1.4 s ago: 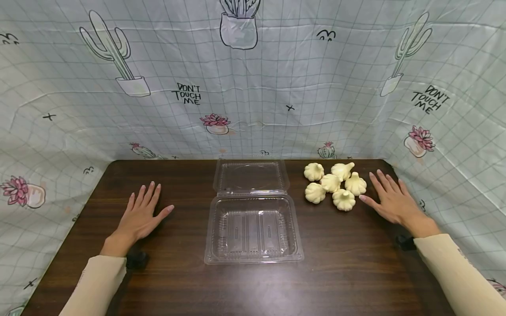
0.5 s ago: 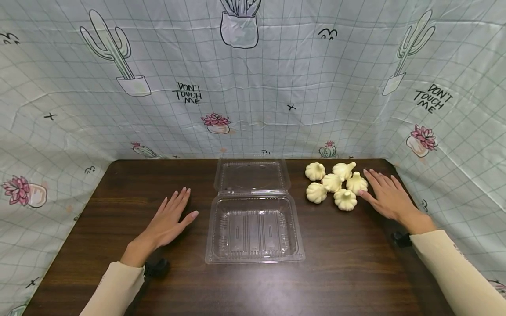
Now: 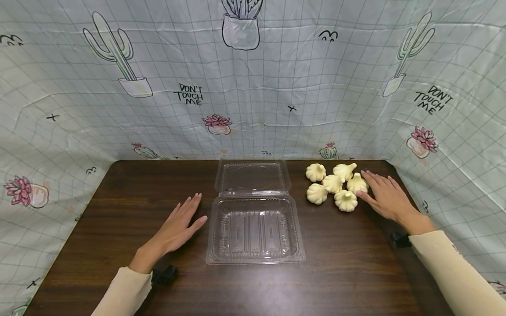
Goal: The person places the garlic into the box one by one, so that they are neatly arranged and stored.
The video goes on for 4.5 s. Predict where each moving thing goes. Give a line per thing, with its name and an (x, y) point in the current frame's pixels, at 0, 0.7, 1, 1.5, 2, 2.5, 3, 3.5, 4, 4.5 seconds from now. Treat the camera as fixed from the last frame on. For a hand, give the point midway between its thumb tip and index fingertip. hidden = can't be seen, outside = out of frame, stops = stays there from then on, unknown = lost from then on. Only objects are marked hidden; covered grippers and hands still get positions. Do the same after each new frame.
white garlic bulb: (357, 184) (357, 184) (357, 184) (357, 185) (366, 183) (367, 179) (335, 184) (300, 196) (274, 205) (255, 212)
left hand: (206, 204) (212, 209) (214, 212) (216, 215) stops
right hand: (358, 182) (357, 183) (358, 184) (359, 185) (367, 181) (367, 178) (337, 184) (301, 195) (275, 204) (256, 212)

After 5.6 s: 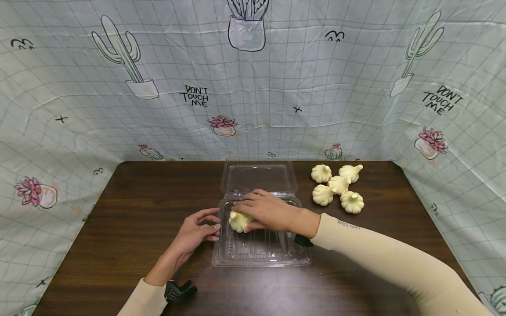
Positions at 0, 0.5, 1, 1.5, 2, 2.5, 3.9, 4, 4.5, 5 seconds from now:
right hand: (241, 219) (240, 223) (241, 222) (246, 216) (272, 202) (311, 193) (355, 199) (354, 199) stops

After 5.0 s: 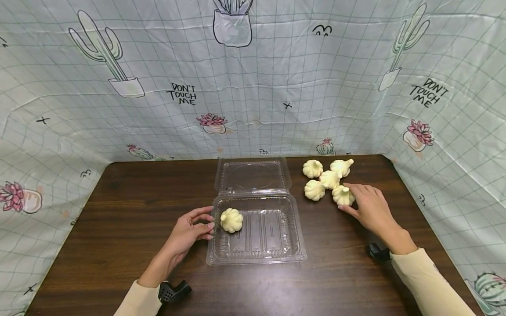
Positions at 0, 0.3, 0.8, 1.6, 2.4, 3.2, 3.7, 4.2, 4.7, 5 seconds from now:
white garlic bulb: (342, 196) (345, 199) (344, 198) (303, 203) (271, 213) (261, 218) (257, 219) stops
right hand: (342, 195) (345, 198) (342, 198) (304, 202) (272, 213) (261, 218) (258, 219) (257, 220) (257, 217) (260, 214)

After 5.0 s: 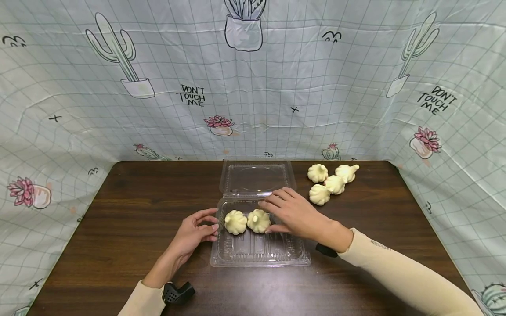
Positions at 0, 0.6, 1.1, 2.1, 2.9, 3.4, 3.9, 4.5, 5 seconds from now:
white garlic bulb: (319, 195) (319, 195) (319, 195) (317, 198) (314, 202) (319, 202) (315, 199) (292, 210) (282, 217)
right hand: (265, 216) (299, 202) (322, 197) (321, 198) (314, 200) (319, 200) (315, 199) (293, 210) (284, 216)

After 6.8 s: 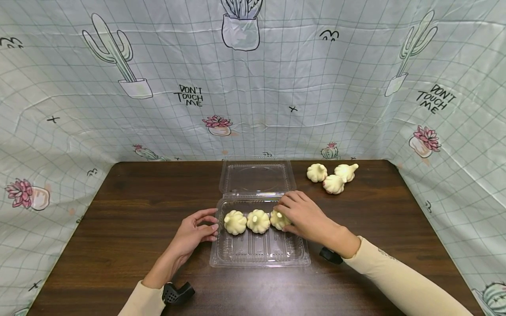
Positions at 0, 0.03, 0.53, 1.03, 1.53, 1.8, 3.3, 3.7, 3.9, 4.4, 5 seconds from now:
right hand: (280, 219) (281, 219) (282, 218) (281, 217) (285, 214) (290, 212) (340, 184) (340, 185) (340, 185) (338, 184) (335, 189)

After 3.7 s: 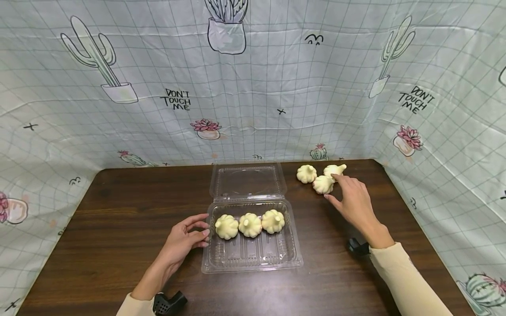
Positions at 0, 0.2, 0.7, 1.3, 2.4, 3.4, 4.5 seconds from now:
white garlic bulb: (323, 184) (323, 184) (322, 184) (322, 189) (315, 198) (289, 209) (270, 212)
right hand: (329, 185) (329, 185) (327, 184) (324, 189) (316, 196) (290, 209) (271, 212)

